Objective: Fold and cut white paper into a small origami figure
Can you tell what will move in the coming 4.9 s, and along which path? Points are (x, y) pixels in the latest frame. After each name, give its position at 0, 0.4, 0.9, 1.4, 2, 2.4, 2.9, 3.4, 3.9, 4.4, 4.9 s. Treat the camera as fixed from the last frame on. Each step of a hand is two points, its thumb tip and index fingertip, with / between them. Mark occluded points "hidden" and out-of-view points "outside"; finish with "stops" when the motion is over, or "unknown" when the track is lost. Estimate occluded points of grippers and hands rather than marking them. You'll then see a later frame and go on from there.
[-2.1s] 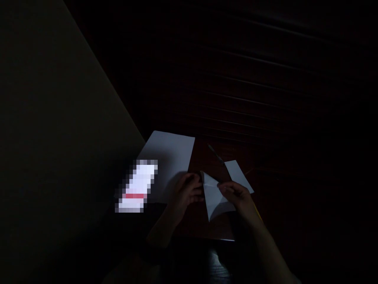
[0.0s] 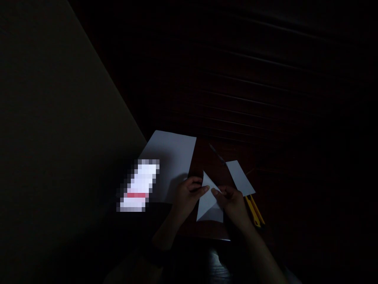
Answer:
folded white origami paper: (209, 200) (208, 200) (208, 212) (207, 207) stops
left hand: (208, 187)/(204, 182) (206, 186)/(203, 183) (212, 197)/(213, 193) stops
right hand: (216, 190)/(214, 191) (216, 191)/(215, 194) (219, 193)/(218, 187) (220, 192)/(219, 193) (219, 192)/(219, 194) (219, 192)/(219, 191) (220, 190)/(221, 185) (223, 189)/(223, 190) stops

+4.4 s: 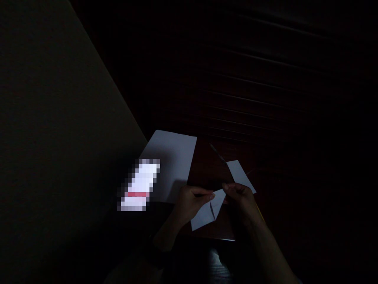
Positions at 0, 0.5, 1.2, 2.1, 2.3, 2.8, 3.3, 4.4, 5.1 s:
folded white origami paper: (209, 208) (210, 208) (209, 204) (205, 199) (204, 199) (209, 208) (210, 211) (211, 216) (205, 223)
left hand: (213, 195)/(213, 193) (215, 195)/(215, 192) (210, 190)/(211, 187) (205, 185)/(204, 182) (204, 185)/(203, 182) (210, 192)/(210, 189) (213, 197)/(213, 195) (216, 198)/(219, 193) (212, 192)/(210, 198)
right hand: (226, 187)/(224, 191) (227, 186)/(225, 191) (219, 189)/(219, 198) (214, 195)/(212, 198) (213, 197)/(211, 196) (216, 193)/(220, 201) (222, 191)/(226, 201) (228, 184)/(228, 197) (212, 200)/(214, 210)

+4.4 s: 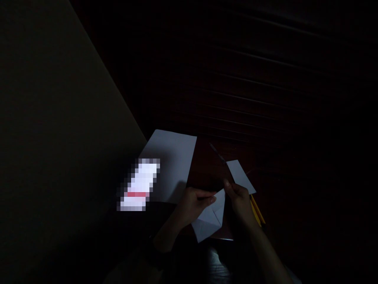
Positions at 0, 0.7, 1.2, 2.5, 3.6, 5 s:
folded white origami paper: (210, 216) (205, 223) (200, 216) (234, 219) (222, 226) (223, 232)
left hand: (216, 198)/(218, 193) (211, 192)/(210, 198) (197, 182)/(195, 187) (214, 211)/(215, 215) (213, 205)/(210, 215) (214, 218)/(214, 221)
right hand: (228, 184)/(227, 196) (212, 200)/(213, 210) (213, 204)/(214, 212) (227, 205)/(228, 207) (230, 210)/(227, 212) (223, 216)/(223, 218)

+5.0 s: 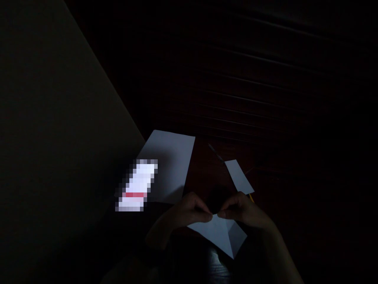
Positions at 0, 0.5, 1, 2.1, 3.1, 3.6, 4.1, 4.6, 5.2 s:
folded white origami paper: (221, 232) (234, 225) (218, 213) (212, 201) (204, 209) (204, 211) (211, 183) (212, 181) (214, 186)
left hand: (212, 218)/(212, 221) (204, 208)/(206, 210) (205, 188)/(205, 197) (209, 192)/(211, 190) (206, 196)/(209, 192) (205, 197)/(209, 195) unknown
right hand: (221, 216)/(221, 218) (233, 207)/(232, 210) (228, 200)/(225, 202) (219, 188)/(214, 184) (229, 197)/(223, 192) (225, 200)/(223, 196) (222, 190)/(222, 186) (218, 190)/(218, 191) (221, 188)/(221, 195)

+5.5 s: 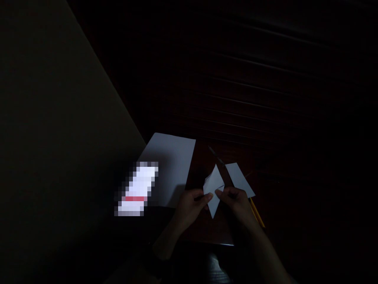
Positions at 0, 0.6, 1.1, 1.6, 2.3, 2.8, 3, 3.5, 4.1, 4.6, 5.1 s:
folded white origami paper: (214, 189) (214, 194) (212, 192) (211, 190) (207, 186) (214, 195) (215, 198) (213, 198) (211, 194) (213, 198) (210, 188)
left hand: (210, 194)/(210, 204) (212, 198)/(212, 206) (211, 196)/(208, 206) (208, 193)/(205, 204) (205, 190)/(200, 201) (211, 197)/(207, 207) (212, 199)/(208, 209) (212, 198)/(207, 208) (210, 197)/(204, 208) (212, 201)/(207, 209) (209, 194)/(205, 202)
right hand: (220, 191)/(223, 199) (223, 191)/(222, 199) (217, 195)/(219, 206) (212, 202)/(210, 209) (208, 205)/(208, 213) (218, 194)/(223, 203) (221, 192)/(223, 202) (222, 190)/(222, 202) (217, 192)/(220, 202) (221, 190)/(223, 200) (217, 193)/(218, 203)

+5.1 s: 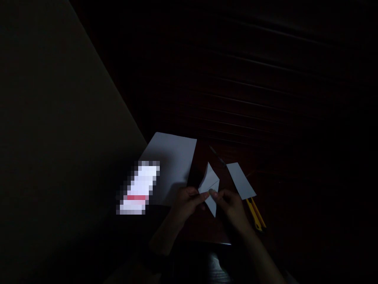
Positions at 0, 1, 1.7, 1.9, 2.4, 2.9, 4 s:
folded white origami paper: (210, 188) (205, 181) (204, 179) (207, 181) (209, 184) (211, 193) outside
left hand: (209, 193)/(206, 201) (203, 188)/(199, 198) (204, 186)/(202, 198) (206, 188)/(204, 202) (202, 186)/(202, 195) (206, 195)/(206, 200) (208, 273)/(207, 257)
right hand: (218, 192)/(219, 202) (209, 198)/(211, 210) (208, 201)/(215, 179) (209, 200)/(213, 181) (220, 194)/(216, 191) (221, 204)/(215, 206) (225, 264)/(219, 246)

